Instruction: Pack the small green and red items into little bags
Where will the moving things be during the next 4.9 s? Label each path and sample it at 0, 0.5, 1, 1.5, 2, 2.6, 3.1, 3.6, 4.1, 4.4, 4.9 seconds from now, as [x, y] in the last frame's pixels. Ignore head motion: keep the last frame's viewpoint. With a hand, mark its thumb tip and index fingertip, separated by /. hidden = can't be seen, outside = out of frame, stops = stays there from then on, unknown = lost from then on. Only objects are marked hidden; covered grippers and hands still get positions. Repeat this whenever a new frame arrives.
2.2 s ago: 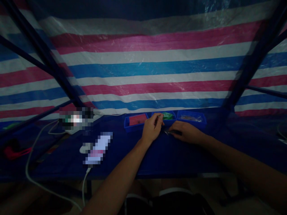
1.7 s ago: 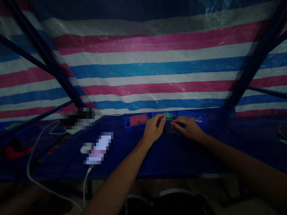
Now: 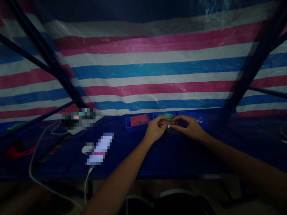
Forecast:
small clear plastic bag: [170, 127] [171, 127] [171, 127] [178, 116] hidden hidden hidden hidden hidden hidden hidden
small clear plastic bag: hidden hidden hidden [175, 131] [175, 131] [170, 129] [173, 126] stops
left hand: [170, 123]/[169, 122] [172, 127]/[171, 119] [170, 123]/[170, 121] [171, 125]/[171, 123] [170, 124]/[170, 124] [170, 125]/[171, 124] [175, 129]/[173, 121] [171, 126]/[170, 119] [172, 128]/[168, 119] [174, 128]/[169, 120] [173, 126]/[172, 122]
right hand: [173, 127]/[172, 122] [174, 124]/[173, 121] [174, 124]/[172, 123] [182, 115]/[178, 113] [181, 119]/[182, 119] [174, 131]/[168, 131] [174, 124]/[173, 122] [173, 124]/[173, 122] [173, 126]/[172, 122] [173, 125]/[171, 122] [174, 123]/[174, 120]

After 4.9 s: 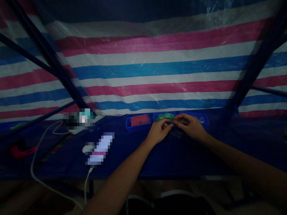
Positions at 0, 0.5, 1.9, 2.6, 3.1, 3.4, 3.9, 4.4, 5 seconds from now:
small clear plastic bag: [173, 125] [171, 126] [174, 127] [171, 126] [171, 126] [172, 126] [171, 126] [180, 117] hidden
left hand: [173, 126]/[173, 122] [171, 124]/[169, 122] [174, 128]/[173, 122] [172, 128]/[172, 122] [172, 128]/[170, 121] [173, 127]/[173, 123] [172, 124]/[171, 121] [172, 126]/[166, 113] [170, 123]/[168, 116]
right hand: [175, 123]/[175, 120] [173, 129]/[173, 128] [179, 129]/[175, 127] [174, 128]/[173, 123] [174, 127]/[172, 123] [175, 125]/[173, 123] [175, 126]/[173, 126] [183, 117]/[180, 115] [174, 136]/[167, 132]

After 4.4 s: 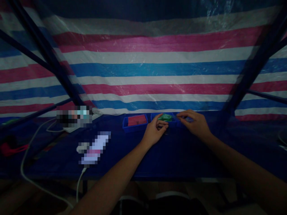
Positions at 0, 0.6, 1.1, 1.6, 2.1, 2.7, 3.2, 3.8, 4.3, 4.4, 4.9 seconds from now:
small clear plastic bag: [171, 135] [168, 134] [170, 128] stops
left hand: [168, 127]/[163, 114] [166, 124]/[166, 117] [172, 132]/[170, 122] [170, 130]/[170, 126] [170, 128]/[170, 127] [170, 130]/[170, 129] [170, 128]/[169, 127] [169, 130]/[167, 125] [168, 128]/[165, 123] [169, 129]/[165, 122] [170, 129]/[167, 121]
right hand: [180, 118]/[177, 117] [171, 137]/[164, 133] [174, 129]/[169, 127] [171, 128]/[169, 125] [172, 129]/[171, 124] [171, 128]/[171, 122] stops

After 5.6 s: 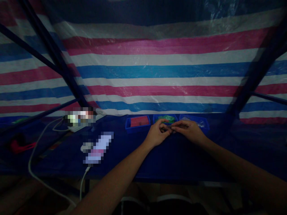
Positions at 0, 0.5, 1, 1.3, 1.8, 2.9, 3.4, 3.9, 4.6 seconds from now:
small clear plastic bag: [172, 128] [194, 115] hidden hidden hidden hidden hidden hidden hidden
blue plastic tray: [196, 122] [196, 122] [194, 123] [203, 125] [175, 125] [193, 119] [196, 113] [194, 115] [191, 120]
bunch of clear little bags: [200, 124] [200, 124] [192, 121] [201, 125] hidden [175, 139] [179, 140] [178, 141] [173, 141]
left hand: [173, 132]/[170, 123] [169, 126]/[168, 121] [170, 128]/[170, 126] [171, 127]/[172, 127] [173, 140]/[176, 125] [161, 127]/[167, 125] [179, 141]/[179, 132] [175, 139]/[176, 133] [191, 155]/[196, 144]
right hand: [173, 129]/[173, 126] [194, 112]/[192, 110] [200, 129]/[198, 115] [211, 129]/[206, 112] [170, 131]/[164, 107] [187, 109]/[189, 89] [202, 101]/[205, 97] [201, 118]/[203, 108] [200, 128]/[195, 113]

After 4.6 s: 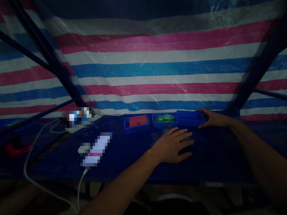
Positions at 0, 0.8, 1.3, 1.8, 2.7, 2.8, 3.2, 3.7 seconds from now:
blue plastic tray: [165, 120] [165, 120] [164, 120] [165, 117] [169, 114] [169, 115] [171, 114] [186, 118]
bunch of clear little bags: [173, 140] [168, 143] [166, 142] [164, 142] [161, 144] stops
bunch of green packets: [165, 119] [165, 119] [164, 118] [165, 115] [170, 112] [170, 114] [170, 112] [185, 116]
left hand: [191, 155]/[196, 143] [181, 147]/[175, 142] [173, 143]/[172, 139] [173, 143]/[170, 141] [165, 126]/[161, 119] [165, 126]/[162, 120] [165, 125]/[161, 122] [172, 131]/[169, 117]
right hand: [200, 126]/[195, 111] [197, 113]/[194, 106] [176, 125]/[173, 120] [172, 123]/[172, 122] [180, 122]/[179, 120] [180, 123]/[179, 121] [180, 121]/[187, 101] [194, 116]/[190, 98]

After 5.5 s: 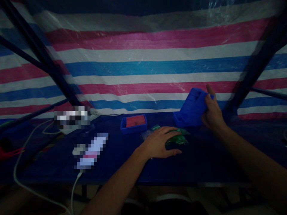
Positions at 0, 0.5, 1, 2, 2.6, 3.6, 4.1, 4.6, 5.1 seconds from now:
blue plastic tray: [194, 108] [168, 108] [163, 117] [163, 120] [162, 119] stops
stack of red packets: [135, 121] [135, 121] [135, 121] [135, 121] [135, 121] [135, 121] [142, 118] stops
left hand: [181, 155]/[184, 134] [180, 153]/[182, 134] [180, 153]/[182, 135] [154, 126]/[157, 121] [150, 126]/[156, 122] [150, 120]/[150, 117] [145, 120]/[133, 118] unknown
right hand: [205, 99]/[208, 86] [173, 115]/[179, 98] [170, 123]/[168, 116] [179, 123]/[174, 120] [176, 122]/[172, 120] [176, 123]/[171, 121] stops

